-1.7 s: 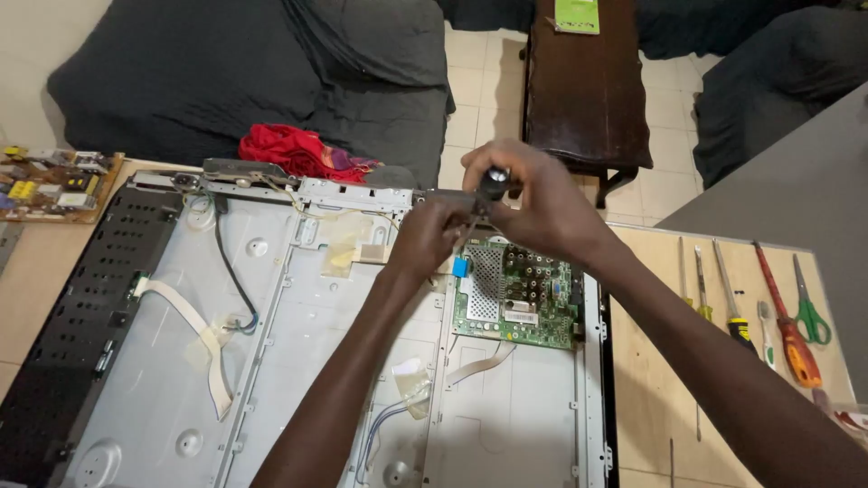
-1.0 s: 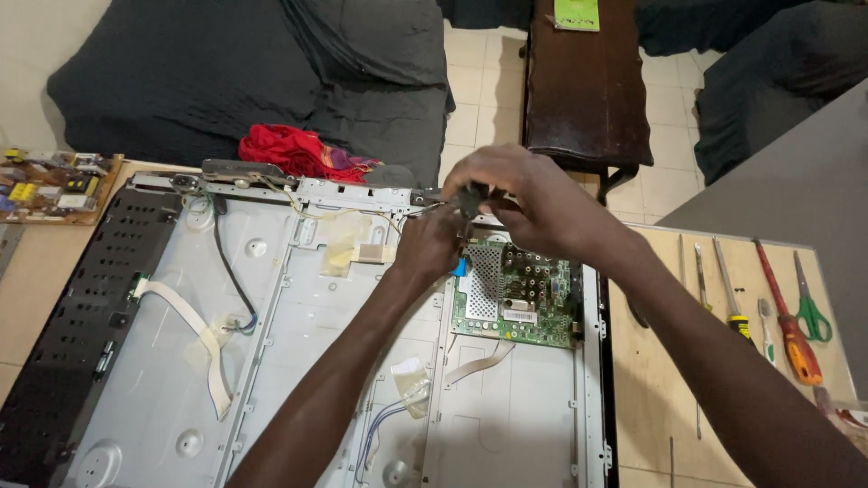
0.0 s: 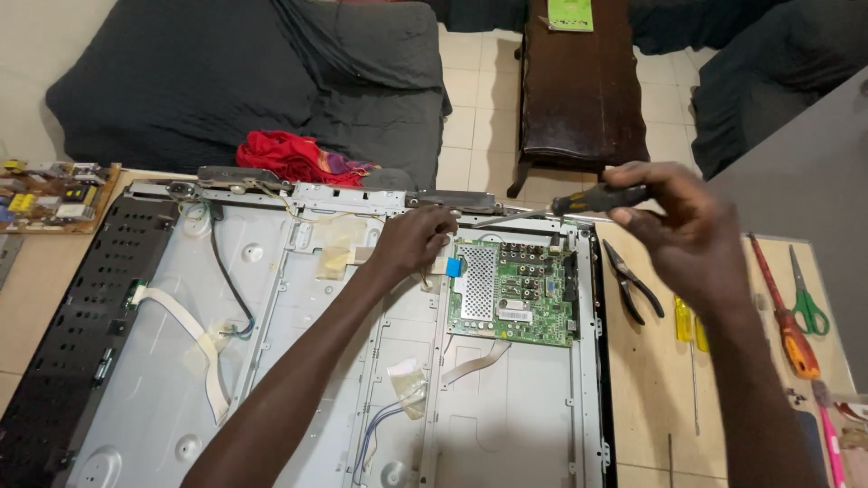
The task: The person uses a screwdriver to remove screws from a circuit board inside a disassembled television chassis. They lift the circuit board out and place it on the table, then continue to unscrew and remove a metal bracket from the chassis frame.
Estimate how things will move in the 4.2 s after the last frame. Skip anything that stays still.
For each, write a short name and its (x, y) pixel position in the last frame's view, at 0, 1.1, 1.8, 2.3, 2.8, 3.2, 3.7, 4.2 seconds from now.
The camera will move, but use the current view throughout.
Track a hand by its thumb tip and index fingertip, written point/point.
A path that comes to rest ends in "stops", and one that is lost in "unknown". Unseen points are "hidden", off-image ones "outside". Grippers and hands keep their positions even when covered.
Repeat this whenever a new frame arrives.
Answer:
long screwdriver with black and yellow handle: (559, 207) (554, 220) (538, 361) (531, 428) (525, 426) stops
small screw: (454, 230) (460, 242) hidden hidden hidden (504, 478) hidden hidden
left hand: (440, 235)/(453, 231) (462, 247)/(468, 233) (472, 305)/(480, 302) (462, 399)/(465, 395) (475, 436)/(477, 428) (502, 468)/(494, 443) (491, 464)/(490, 447) (415, 447)/(418, 431)

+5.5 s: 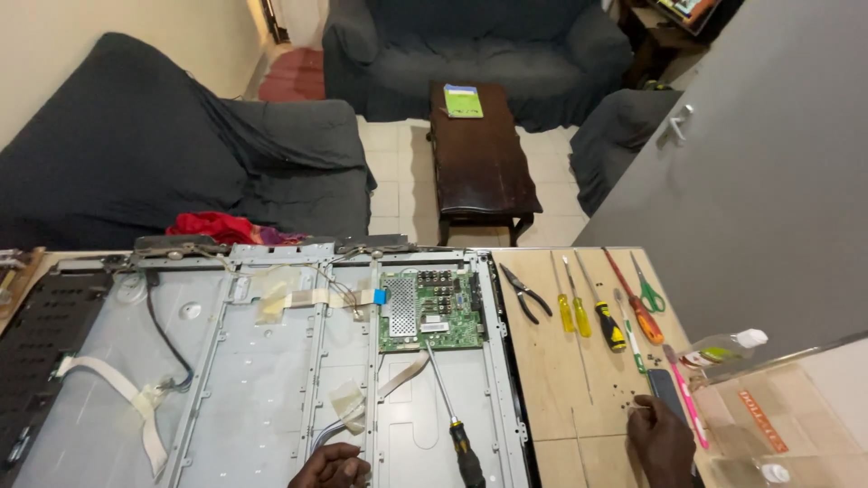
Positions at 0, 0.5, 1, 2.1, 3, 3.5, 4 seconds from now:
right hand: (634, 413)/(637, 401) (633, 418)/(639, 403) (633, 449)/(644, 429) (534, 444)/(532, 435) (479, 401)/(483, 396) (445, 349)/(449, 348) (439, 350)/(447, 348)

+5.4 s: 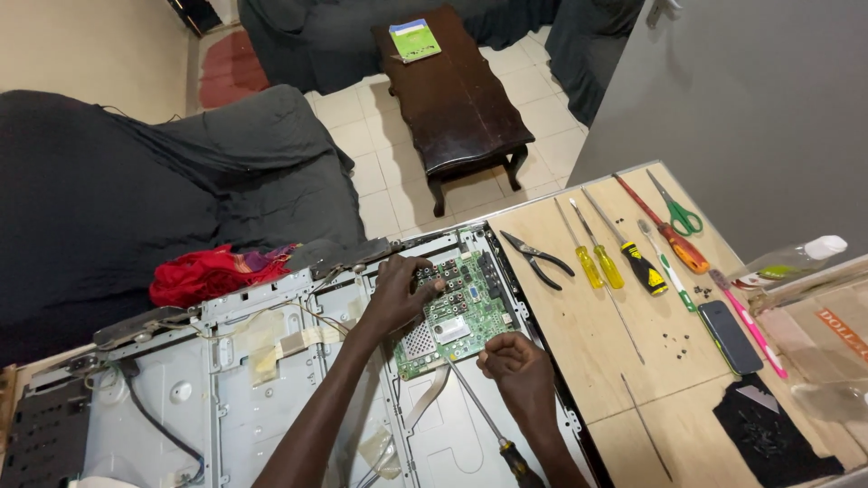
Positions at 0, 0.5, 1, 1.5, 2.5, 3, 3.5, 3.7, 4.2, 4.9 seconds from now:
black plastic port cover strip: (494, 282) (494, 282) (494, 282) (494, 282) (487, 269) (486, 267) (486, 269) (495, 272) (495, 273) (515, 278)
left hand: (441, 281)/(431, 267) (454, 260)/(450, 259) (463, 258)/(457, 268) (462, 257)/(445, 258) (458, 249)/(450, 256) (455, 248)/(449, 258) (453, 248)/(451, 259) (449, 235)/(446, 246) (453, 239)/(456, 246) (378, 329)/(373, 316)
right hand: (479, 354)/(486, 349) (473, 360)/(477, 355) (476, 360)/(477, 355) (468, 352)/(474, 351) (484, 276)/(491, 265) (484, 278)/(491, 265) (483, 279)/(492, 264) (489, 283)/(500, 268) (489, 285)/(500, 272) (514, 283)/(520, 266)

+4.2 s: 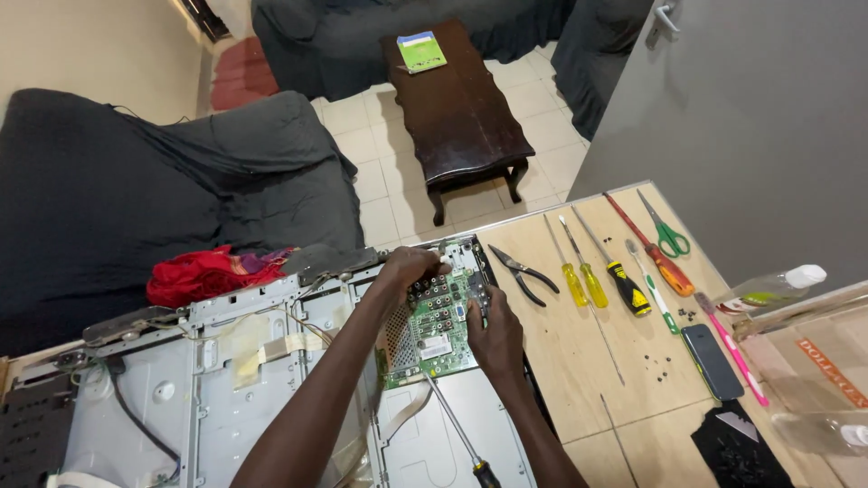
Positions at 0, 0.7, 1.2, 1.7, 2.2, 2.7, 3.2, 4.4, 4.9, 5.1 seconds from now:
green circuit board: (429, 327) (438, 324) (414, 349) (373, 441) outside outside outside outside outside outside
black plastic port cover strip: (479, 290) (498, 295) (485, 310) (452, 414) (426, 471) (401, 487) (424, 459) outside outside outside
left hand: (439, 255)/(443, 261) (357, 343)/(354, 329) (328, 372)/(369, 376) (286, 468)/(314, 422) outside/(281, 467) outside outside outside outside outside
right hand: (472, 302)/(484, 289) (495, 302)/(503, 285) (484, 321)/(489, 300) (444, 444)/(451, 387) outside/(413, 461) outside/(393, 474) outside/(413, 455) outside outside outside

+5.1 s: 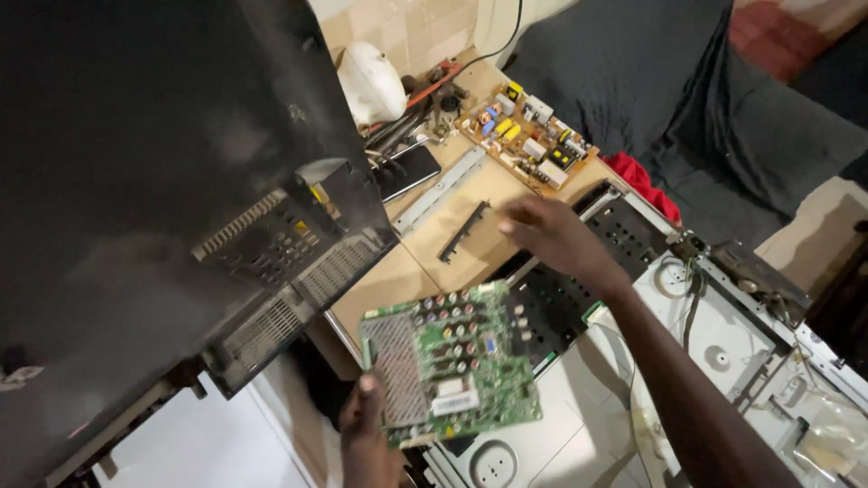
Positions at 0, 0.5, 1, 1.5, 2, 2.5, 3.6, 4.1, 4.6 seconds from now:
green circuit board: (450, 366) (544, 272) (533, 163) (482, 189) (474, 185) (460, 185) stops
left hand: (366, 377)/(388, 369) (481, 236)/(469, 236) (499, 136)/(486, 124) (454, 152)/(446, 157) (445, 154)/(430, 146) (509, 236)/(498, 206) outside outside outside
right hand: (502, 223)/(499, 229) (614, 251)/(604, 280) (589, 163)/(601, 166) (524, 197)/(528, 200) (508, 194)/(507, 206) (592, 239)/(589, 225) outside outside outside

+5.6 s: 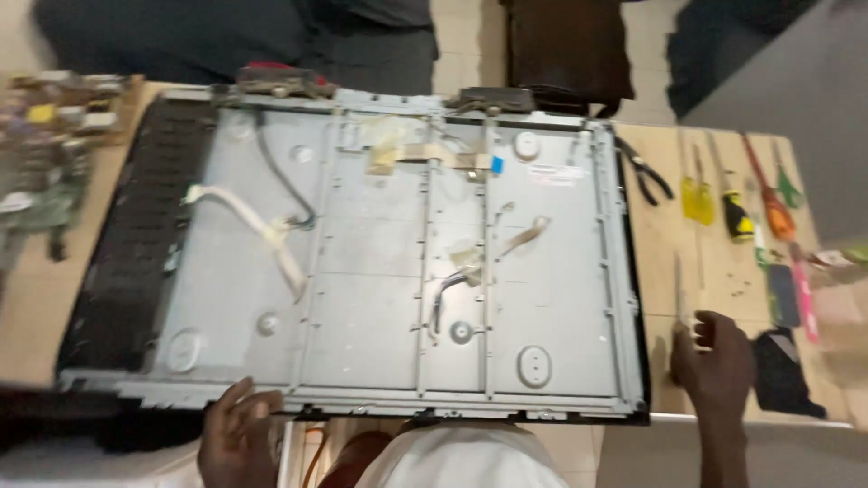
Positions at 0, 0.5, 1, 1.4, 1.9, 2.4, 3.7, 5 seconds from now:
long screwdriver with black and yellow handle: (681, 327) (682, 329) (736, 339) (702, 332) (697, 340) (704, 348) (815, 470) (756, 438)
left hand: (263, 402)/(249, 382) (316, 370)/(301, 353) (366, 366)/(355, 342) (483, 360)/(469, 372) (497, 365)/(473, 381) (502, 367)/(479, 386) (589, 353)/(575, 329) (613, 418)/(631, 405)
right hand: (682, 330)/(700, 319) (667, 355)/(685, 350) (727, 356)/(710, 366) (693, 349)/(682, 359) (688, 357)/(678, 367) (697, 370)/(695, 375) outside (776, 447)/(789, 436)

